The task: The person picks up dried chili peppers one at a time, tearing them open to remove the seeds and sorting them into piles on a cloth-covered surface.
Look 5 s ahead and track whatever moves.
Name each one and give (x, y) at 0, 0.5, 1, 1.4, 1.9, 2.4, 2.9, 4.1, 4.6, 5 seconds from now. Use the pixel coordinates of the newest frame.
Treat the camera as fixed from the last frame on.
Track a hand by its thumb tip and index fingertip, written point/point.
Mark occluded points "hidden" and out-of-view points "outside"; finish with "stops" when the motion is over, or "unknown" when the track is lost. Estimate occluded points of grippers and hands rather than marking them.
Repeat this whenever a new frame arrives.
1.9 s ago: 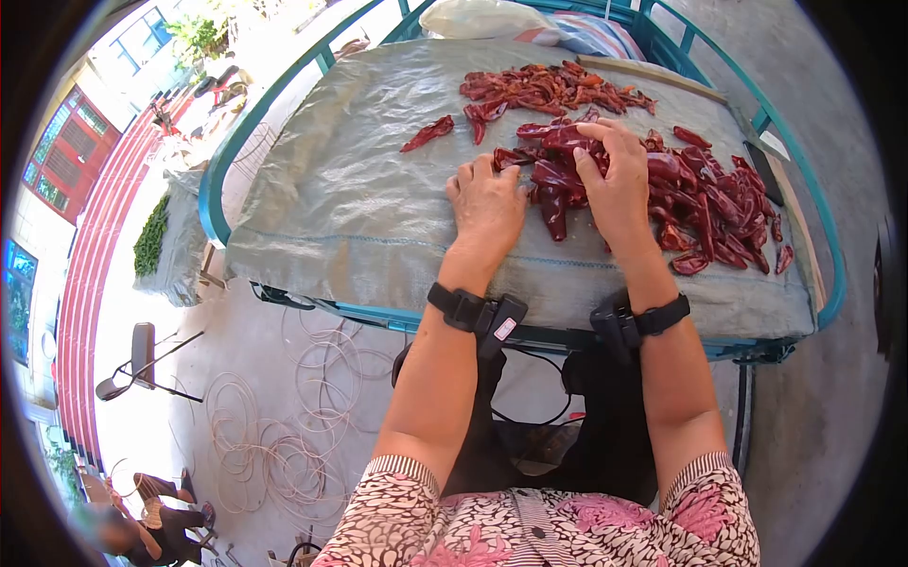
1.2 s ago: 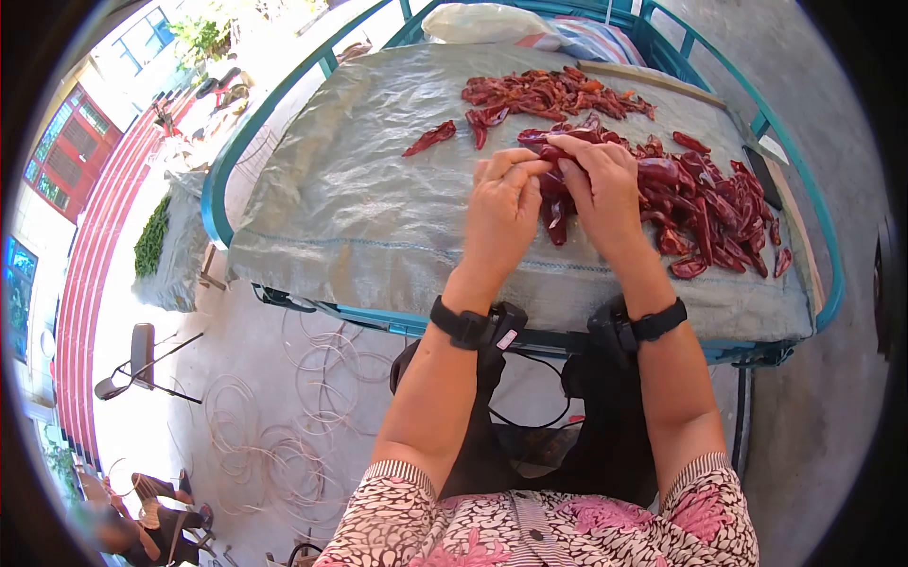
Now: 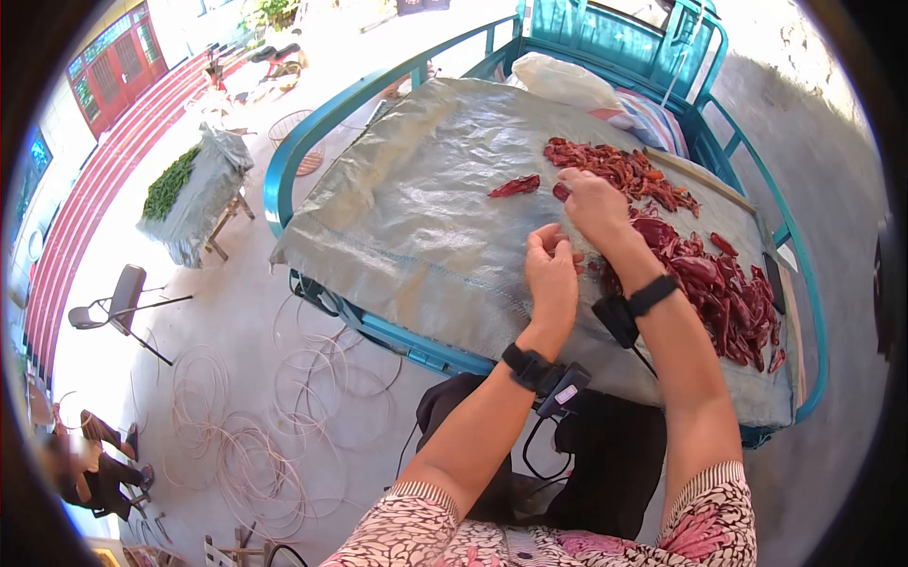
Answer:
slender wrinkled red chili: (515, 187) (515, 187) (515, 187) (515, 187) (534, 192) (617, 230) (600, 230) (586, 216) stops
glossy dark red chili: (563, 193) (586, 240) (642, 238) hidden hidden hidden hidden hidden hidden hidden
pointed dark red chili: hidden hidden hidden hidden hidden hidden hidden (615, 241) (622, 246) (571, 249)
left hand: (563, 238)/(557, 224) (560, 224)/(559, 220) (621, 247)/(609, 218) (579, 225)/(566, 195) (530, 197)/(523, 182) (625, 203)/(613, 206) (608, 241)/(584, 203) (588, 240)/(591, 218) (597, 241)/(615, 226) (564, 231)/(574, 222)
right hand: (574, 195)/(565, 175) (600, 262)/(601, 231) (669, 256)/(676, 226) (663, 279)/(665, 256) (673, 297)/(675, 267) (681, 297)/(684, 268) (689, 291)/(694, 267) (670, 289)/(670, 267) (658, 272)/(661, 254) (617, 308)/(625, 280)

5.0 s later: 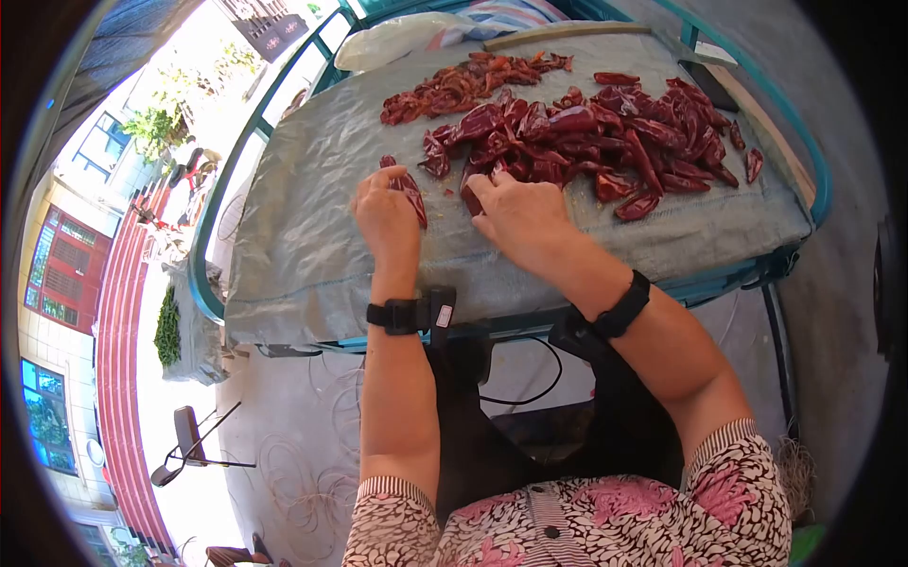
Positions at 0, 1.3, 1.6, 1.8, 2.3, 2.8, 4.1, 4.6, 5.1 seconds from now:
pointed dark red chili: (411, 197) hidden hidden hidden (384, 182) hidden hidden hidden hidden
plump dried red chili: hidden hidden hidden hidden hidden hidden hidden (426, 139) (418, 172)
left hand: (395, 187)/(401, 172) (433, 171)/(430, 160) (404, 161)/(406, 150) (416, 166)/(421, 158) (429, 162)/(430, 155) (419, 172)/(410, 155) (374, 181)/(342, 161) (383, 187)/(365, 171) (351, 177)/(343, 172)
right hand: (486, 221)/(478, 190) (501, 165)/(494, 134) (486, 174)/(470, 159) (476, 182)/(458, 173) (457, 200)/(445, 198) (489, 129)/(479, 92) (430, 137)/(427, 101) (425, 153)/(423, 127) (423, 181)/(409, 158)

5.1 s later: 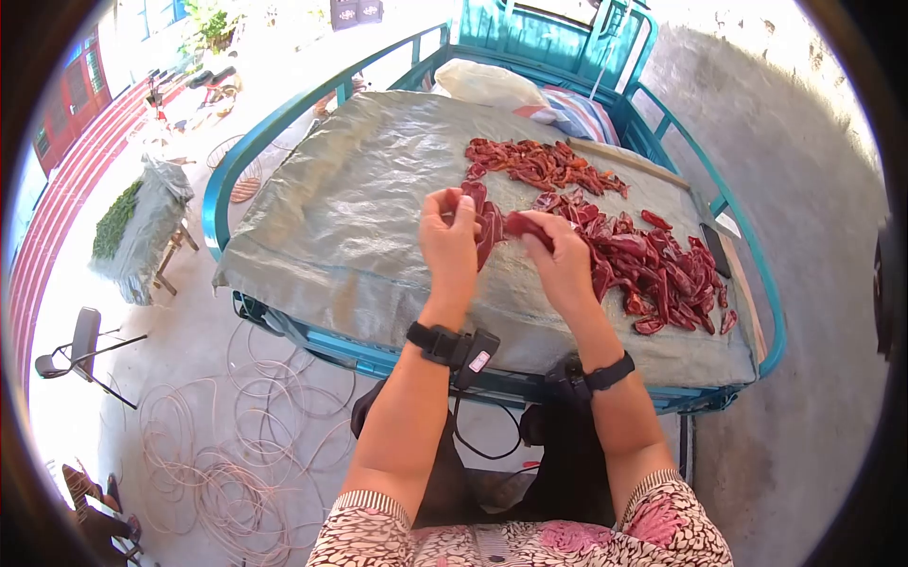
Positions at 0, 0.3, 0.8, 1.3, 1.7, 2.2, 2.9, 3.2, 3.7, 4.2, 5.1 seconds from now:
plump dried red chili: (526, 227) (569, 222) (535, 218) hidden hidden hidden hidden hidden hidden hidden hidden
flat dried red chili: hidden hidden hidden (562, 224) (541, 225) (510, 202) hidden hidden hidden hidden hidden
wide maroon chili: hidden hidden hidden hidden hidden hidden (544, 214) (524, 216) (533, 224) hidden hidden
short bright red chili: hidden hidden hidden hidden hidden hidden (565, 259) (565, 259) (560, 260) (541, 225) hidden
left hand: (467, 196)/(454, 185) (518, 212)/(502, 178) (537, 234)/(525, 199) (517, 237)/(517, 203) (527, 244)/(521, 209) (516, 215)/(501, 185) (544, 227)/(530, 196) (531, 229)/(512, 205) (528, 232)/(525, 212) (536, 241)/(534, 213) (544, 229)/(537, 223)
right hand: (527, 237)/(525, 212) (567, 235)/(575, 205) (552, 255)/(558, 216) (574, 241)/(580, 220) (563, 241)/(568, 214) (551, 210)/(542, 194) (574, 211)/(565, 204) (603, 234)/(601, 226) (566, 265)/(561, 253) (576, 245)/(578, 232) (557, 266)/(560, 244)

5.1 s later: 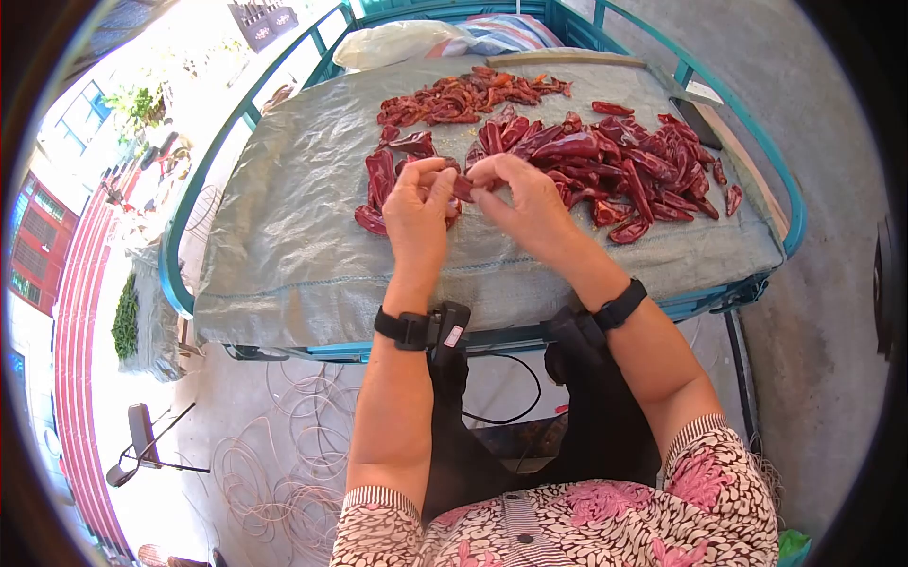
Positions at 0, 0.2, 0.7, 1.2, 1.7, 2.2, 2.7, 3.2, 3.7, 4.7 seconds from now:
dried dark red chili: (457, 186) (421, 177) hidden hidden hidden hidden hidden hidden hidden hidden
long tapered red chili: hidden hidden hidden hidden hidden (465, 128) (396, 170) hidden hidden hidden
left hand: (451, 169)/(445, 165) (414, 169)/(407, 164) (423, 177)/(416, 160) (426, 170)/(421, 158) (383, 181)/(323, 174) (401, 173)/(382, 158) (411, 163)/(386, 150) (429, 177)/(398, 140) (452, 187)/(448, 165) (472, 181)/(443, 158)
right hand: (478, 204)/(474, 179) (496, 177)/(486, 158) (490, 154)/(486, 146) (492, 159)/(498, 140) (492, 174)/(510, 147) (498, 156)/(505, 143) (527, 151)/(530, 134) (575, 156)/(577, 127) (571, 150)/(578, 127) (534, 152)/(522, 147)

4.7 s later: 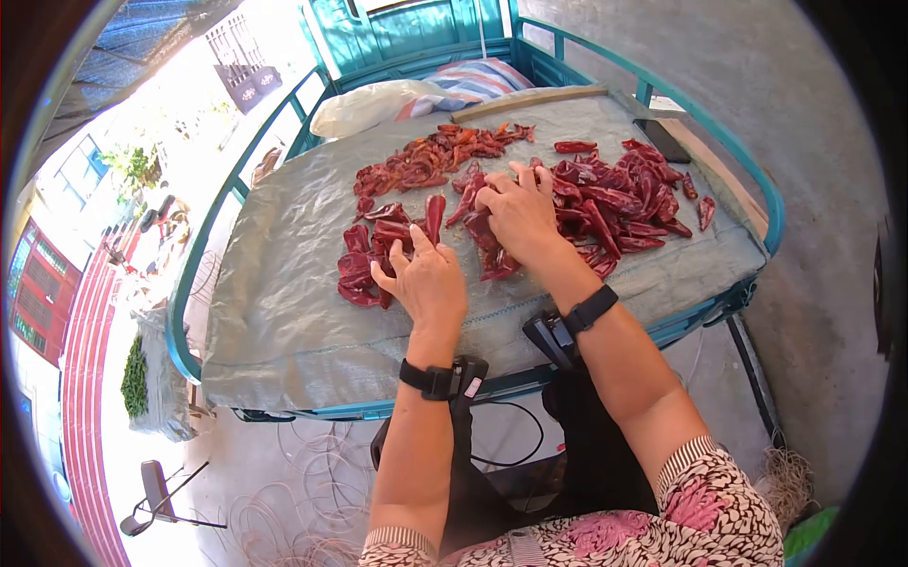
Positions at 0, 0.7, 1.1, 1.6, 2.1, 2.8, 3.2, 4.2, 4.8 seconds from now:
wide flat maroon chili: (499, 264) (508, 265) (499, 255) (430, 247) hidden hidden hidden hidden hidden
left hand: (439, 246)/(411, 227) (425, 243)/(414, 222) (507, 266)/(494, 227) (437, 252)/(411, 230) (480, 250)/(470, 229) (432, 259)/(441, 237) (465, 244)/(454, 233) (443, 251)/(439, 228) (440, 254)/(439, 238)
right hand: (495, 209)/(483, 206) (537, 254)/(511, 237) (526, 248)/(503, 233) (501, 265)/(488, 253) (488, 238)/(480, 229) (493, 247)/(492, 224) (465, 254)/(460, 225) (464, 249)/(457, 239) (479, 211)/(445, 175)

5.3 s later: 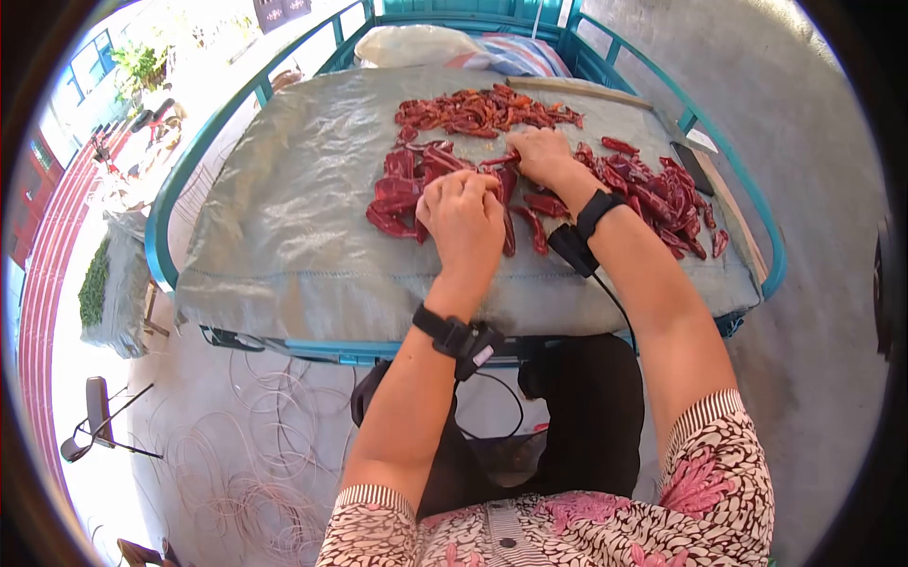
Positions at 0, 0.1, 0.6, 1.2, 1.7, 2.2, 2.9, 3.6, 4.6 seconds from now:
long bright red chili: hidden hidden (574, 149) (622, 169) (554, 187) (535, 187) (505, 155) hidden hidden
long curved red chili: hidden hidden hidden hidden hidden hidden hidden (582, 196) (521, 163)
left hand: (488, 196)/(492, 184) (483, 190)/(487, 178) (499, 161)/(487, 142) (486, 176)/(472, 162) (544, 190)/(533, 175) (503, 171)/(488, 139) (483, 171)/(484, 158) (504, 181)/(511, 170) (502, 167)/(496, 149)
right hand: (523, 161)/(514, 153) (520, 156)/(511, 151) (532, 177)/(532, 166) (574, 175)/(568, 173) (533, 208)/(541, 191) (540, 194)/(535, 179) (564, 180)/(566, 159) (584, 203)/(584, 184) (524, 262)/(521, 242)

